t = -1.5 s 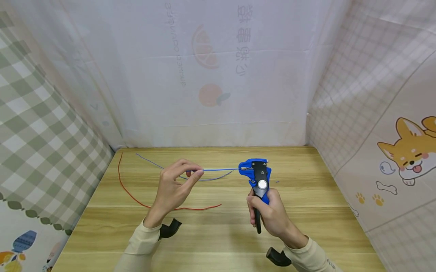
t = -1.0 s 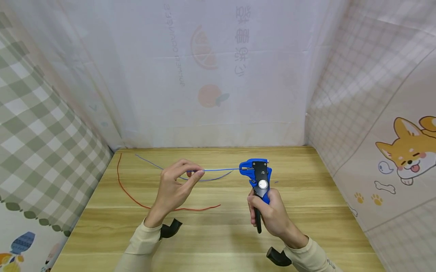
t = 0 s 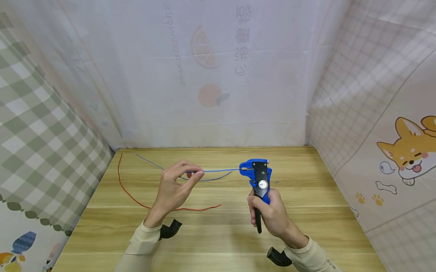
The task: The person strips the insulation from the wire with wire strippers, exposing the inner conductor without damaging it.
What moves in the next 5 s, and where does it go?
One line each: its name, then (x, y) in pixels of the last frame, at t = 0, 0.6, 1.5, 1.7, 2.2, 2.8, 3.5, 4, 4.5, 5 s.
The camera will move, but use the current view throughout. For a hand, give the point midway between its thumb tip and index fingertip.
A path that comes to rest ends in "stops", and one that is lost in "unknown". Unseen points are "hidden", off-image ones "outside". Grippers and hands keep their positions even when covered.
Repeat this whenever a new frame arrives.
blue and black wire stripper: (261, 184) (261, 184) (277, 181) (280, 180) (284, 180) (291, 176) (292, 175) (290, 176) stops
blue wire: (185, 173) (185, 173) (169, 173) (171, 174) (184, 184) (188, 191) (185, 194) stops
left hand: (206, 175) (206, 174) (188, 173) (191, 174) (204, 183) (210, 190) (215, 190) (216, 189) stops
right hand: (254, 203) (253, 203) (266, 194) (269, 193) (272, 192) (279, 187) (279, 184) (278, 184) stops

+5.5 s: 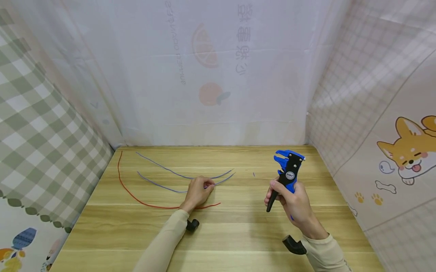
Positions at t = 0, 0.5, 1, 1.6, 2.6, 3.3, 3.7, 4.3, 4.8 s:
blue and black wire stripper: (288, 177) (287, 177) (285, 177) (285, 176) (283, 176) (282, 176) (282, 177) (280, 178) (278, 178)
left hand: (219, 187) (220, 188) (219, 184) (212, 192) (197, 207) (190, 213) (187, 212) (187, 210) (187, 200)

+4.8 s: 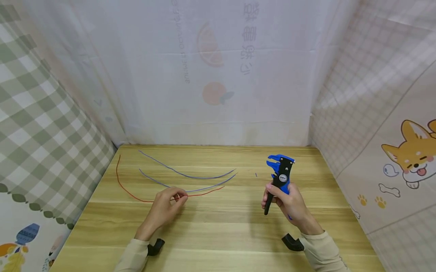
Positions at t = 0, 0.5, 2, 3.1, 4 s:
blue and black wire stripper: (281, 179) (277, 180) (257, 191) (248, 194) (248, 194)
red wire: (151, 201) (151, 194) (158, 191) stops
left hand: (190, 199) (191, 192) stops
right hand: (272, 188) (268, 191) (250, 210) (243, 214) (243, 213)

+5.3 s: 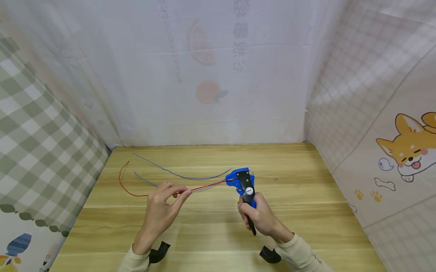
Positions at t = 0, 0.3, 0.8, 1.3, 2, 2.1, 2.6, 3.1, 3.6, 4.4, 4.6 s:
blue and black wire stripper: (248, 191) (248, 191) (248, 191) (255, 190) (273, 182) (273, 182) (272, 182) (276, 182) (280, 180) (280, 177) (279, 176)
red wire: (156, 196) (156, 195) (154, 195) (152, 195) (149, 207) (150, 214) (159, 218) (162, 216) (164, 215) stops
left hand: (193, 194) (192, 195) (190, 195) (188, 195) (191, 202) (193, 204) (204, 205) (207, 203) (211, 201) (213, 196) (213, 196)
right hand: (245, 212) (244, 212) (244, 211) (250, 209) (264, 196) (264, 195) (264, 194) (267, 191) (271, 188) (271, 184) (271, 184)

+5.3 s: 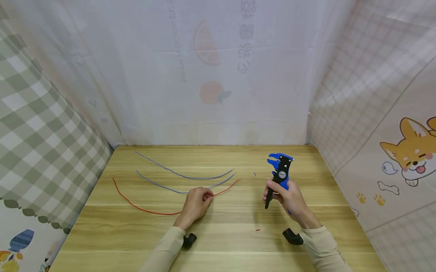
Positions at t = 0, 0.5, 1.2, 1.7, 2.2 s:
blue and black wire stripper: (281, 175) (279, 175) (273, 174) (268, 171) (267, 171)
right hand: (273, 184) (271, 184) (268, 182) stops

